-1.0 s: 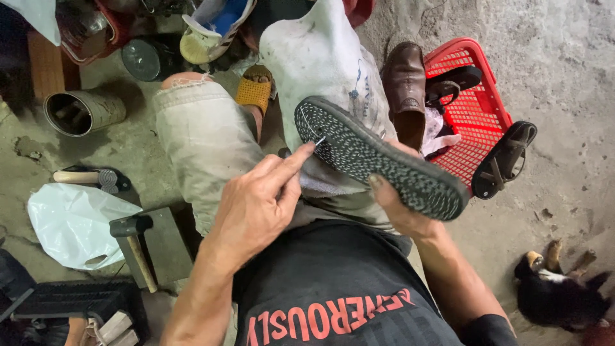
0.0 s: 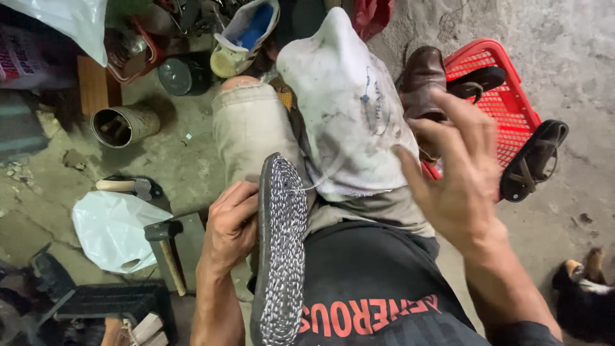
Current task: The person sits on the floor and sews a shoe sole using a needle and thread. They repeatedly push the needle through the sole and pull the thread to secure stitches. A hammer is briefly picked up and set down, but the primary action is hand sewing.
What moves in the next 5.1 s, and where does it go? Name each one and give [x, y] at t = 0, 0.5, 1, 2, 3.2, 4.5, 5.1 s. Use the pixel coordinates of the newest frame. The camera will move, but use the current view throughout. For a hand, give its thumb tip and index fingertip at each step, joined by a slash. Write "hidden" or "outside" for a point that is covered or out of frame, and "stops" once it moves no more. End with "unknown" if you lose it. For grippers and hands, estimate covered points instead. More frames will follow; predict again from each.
black shoe sole with white stitching: [282, 250] [294, 205] [303, 206] [320, 179] [317, 176] [322, 180] [332, 184]
hooked sewing needle (awl): hidden hidden [305, 160] [225, 173] [250, 171] [282, 177] [299, 176]
white thread: [312, 185] [309, 175] [339, 161] [273, 159] [276, 146] [375, 148] [315, 173]
left hand: [265, 201]/[273, 199] [251, 180]/[270, 165] [266, 173]/[282, 168] [258, 181]/[214, 187] [259, 161]/[268, 158] [293, 160]/[299, 160] [295, 164]/[311, 161]
right hand: [390, 154]/[403, 143] [335, 193]/[330, 188] [326, 174]/[314, 163] [341, 155]/[309, 122] [324, 200]/[335, 145] [421, 146]/[416, 150] [363, 196]/[352, 182]

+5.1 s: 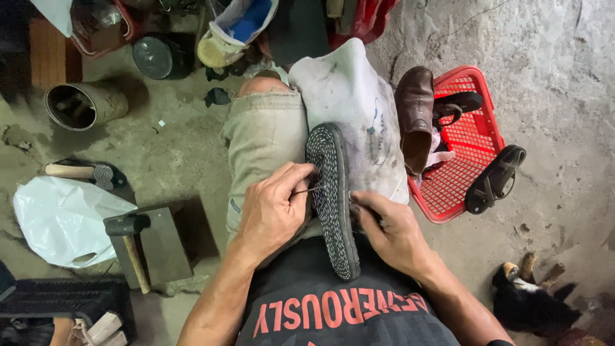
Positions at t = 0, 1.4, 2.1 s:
black shoe sole with white stitching: [333, 200] [418, 173] [411, 170]
white thread: [318, 187] [347, 173] [345, 172]
left hand: [301, 178]/[317, 177] [333, 215]/[338, 184] [340, 206]/[357, 187]
right hand: [361, 212]/[351, 198] [416, 166]/[424, 174] [412, 169]/[432, 154]

